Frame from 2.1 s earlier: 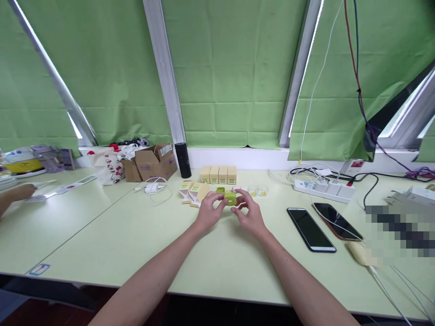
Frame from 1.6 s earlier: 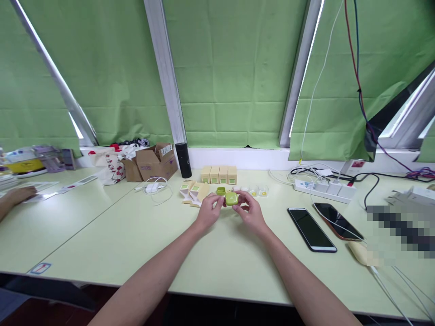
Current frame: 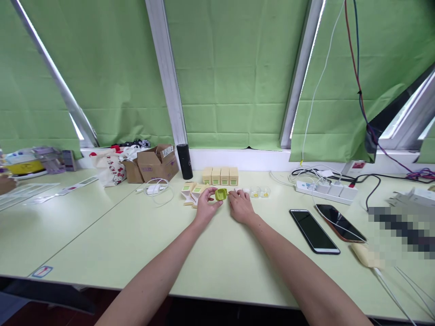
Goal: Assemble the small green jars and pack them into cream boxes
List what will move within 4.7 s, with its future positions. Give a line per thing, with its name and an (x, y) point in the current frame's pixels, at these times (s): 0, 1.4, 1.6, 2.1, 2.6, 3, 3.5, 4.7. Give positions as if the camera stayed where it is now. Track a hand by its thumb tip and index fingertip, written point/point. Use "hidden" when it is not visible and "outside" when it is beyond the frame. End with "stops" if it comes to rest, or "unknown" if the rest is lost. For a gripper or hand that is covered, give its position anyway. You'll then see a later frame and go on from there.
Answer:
green square jar lid: (221, 194) (230, 199) (231, 200) (231, 201) (232, 202) (235, 205) (236, 207) (237, 209)
small cream loop clip: (230, 193) (243, 200) (246, 202) (247, 203) (244, 202) (241, 205) (240, 207) (240, 209)
left hand: (222, 202)/(217, 191) (231, 208)/(226, 195) (232, 208)/(227, 196) (233, 209)/(228, 196) (234, 210)/(230, 197) (235, 213)/(233, 199) (238, 215)/(236, 201) (240, 217)/(237, 203)
right hand: (234, 205)/(228, 200) (246, 200)/(243, 201) (248, 198)/(246, 203) (247, 201)/(248, 197) (244, 203)/(243, 200) (243, 207)/(240, 203) (244, 207)/(239, 205) (243, 208)/(238, 212)

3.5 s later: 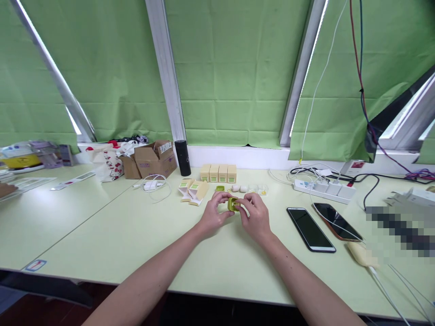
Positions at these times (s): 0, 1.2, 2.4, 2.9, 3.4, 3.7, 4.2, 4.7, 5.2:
left hand: (234, 212)/(233, 198) (236, 214)/(234, 201) (232, 206)/(231, 195) (230, 205)/(230, 207) (230, 205)/(228, 207) (230, 204)/(228, 206) (229, 203)/(226, 205) (223, 201)/(224, 197) (232, 209)/(233, 196)

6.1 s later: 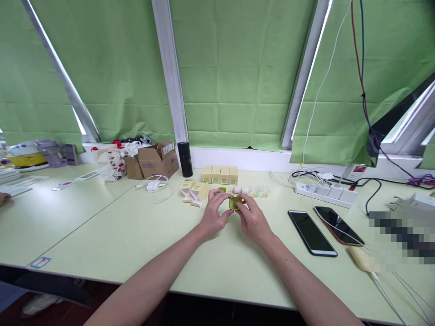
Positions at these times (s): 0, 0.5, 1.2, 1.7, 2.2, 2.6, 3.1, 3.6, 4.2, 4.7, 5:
green square jar lid: (236, 204) (236, 203) (236, 202) (236, 200) (235, 202) (235, 202) (232, 204) (225, 198) stops
small cream loop clip: hidden hidden hidden (234, 192) (234, 208) (234, 205) (230, 204) hidden hidden hidden hidden
left hand: (232, 209)/(234, 198) (233, 209)/(234, 197) (234, 209)/(234, 196) (232, 207)/(232, 195) (232, 203)/(231, 206) (227, 205)/(230, 194) (230, 209)/(236, 198) (227, 207)/(223, 194) stops
right hand: (241, 210)/(231, 202) (241, 210)/(232, 204) (241, 209)/(233, 203) (240, 209)/(239, 194) (243, 209)/(237, 197) (240, 209)/(238, 197) (238, 211)/(237, 199) (248, 204)/(243, 199) (250, 192)/(246, 189) (242, 188)/(242, 184) (244, 196)/(243, 196)

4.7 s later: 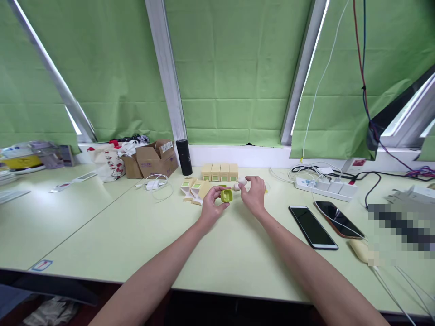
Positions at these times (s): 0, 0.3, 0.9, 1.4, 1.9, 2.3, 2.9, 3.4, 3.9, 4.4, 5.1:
green square jar lid: (226, 195) (226, 195) (227, 196) (225, 196) (228, 196) (231, 199) (233, 200) (233, 201) (234, 199) (235, 195) (234, 195)
white rounded jar insert: (243, 182) (243, 192) (244, 196) (245, 198) (239, 196) (238, 200) (240, 200) (240, 201) (240, 200) (241, 198) (236, 199)
left hand: (230, 204)/(224, 191) (230, 203)/(224, 190) (231, 204)/(225, 191) (228, 204)/(224, 191) (229, 204)/(228, 191) (232, 207)/(234, 194) (233, 208)/(235, 194) (233, 208)/(235, 194) (235, 207)/(235, 193) (234, 203)/(235, 187) (233, 197)/(233, 188)
right hand: (242, 184)/(243, 181) (245, 193)/(243, 193) (242, 199)/(246, 195) (241, 200)/(244, 196) (239, 198)/(241, 195) (237, 200)/(239, 197) (237, 200)/(238, 199) (238, 198)/(238, 199) (238, 198)/(238, 196) (239, 195)/(239, 193) (235, 204)/(238, 192)

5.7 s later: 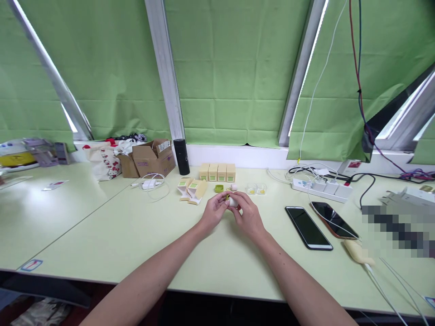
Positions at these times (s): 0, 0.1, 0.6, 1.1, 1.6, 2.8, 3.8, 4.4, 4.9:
small cream loop clip: hidden hidden hidden hidden hidden hidden (227, 203) (227, 201) (223, 194)
white rounded jar insert: (232, 202) (232, 202) (232, 201) (233, 201) (231, 201) (233, 195) (234, 192) (234, 194) (228, 192)
left hand: (231, 201)/(232, 193) (231, 201)/(232, 193) (231, 200)/(231, 194) (233, 202)/(232, 193) (237, 203)/(233, 195) (226, 196)/(226, 189) (224, 203)/(234, 194) (229, 204)/(232, 193) (228, 197)/(224, 190)
right hand: (233, 206)/(227, 194) (233, 205)/(227, 193) (234, 206)/(227, 193) (235, 205)/(229, 191) (235, 206)/(230, 200) (233, 202)/(238, 192) (235, 196)/(235, 195) (240, 193)/(235, 201) (253, 193)/(252, 192)

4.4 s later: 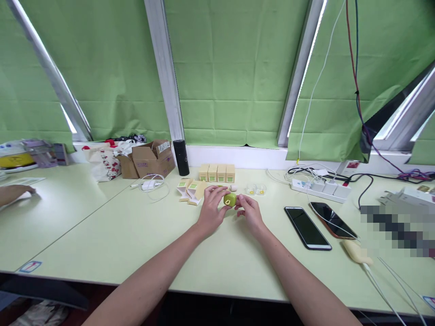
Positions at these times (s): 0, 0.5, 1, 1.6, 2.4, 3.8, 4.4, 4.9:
green square jar lid: (230, 199) (226, 192) (219, 189) (217, 188) (215, 188) (221, 190) (225, 194) (226, 195)
small cream loop clip: (227, 202) (223, 195) hidden hidden hidden hidden (222, 191) (223, 192)
white rounded jar insert: (233, 195) (227, 192) (222, 190) (221, 190) (219, 189) (225, 194) (228, 198) (229, 199)
clear jar with yellow label: (260, 189) (260, 189) (261, 190) (258, 188) (227, 207) (233, 204) stops
left hand: (229, 205)/(232, 193) (227, 197)/(224, 191) (216, 187)/(221, 193) (214, 186)/(220, 192) (213, 186)/(218, 192) (221, 190)/(224, 195) (225, 193)/(226, 198) (227, 195)/(227, 198)
right hand: (239, 194)/(234, 201) (252, 193)/(251, 192) (266, 196)/(265, 187) (260, 194)/(256, 192) (231, 211)/(232, 201) (236, 204)/(238, 195) (235, 202)/(237, 198) (238, 200)/(236, 198)

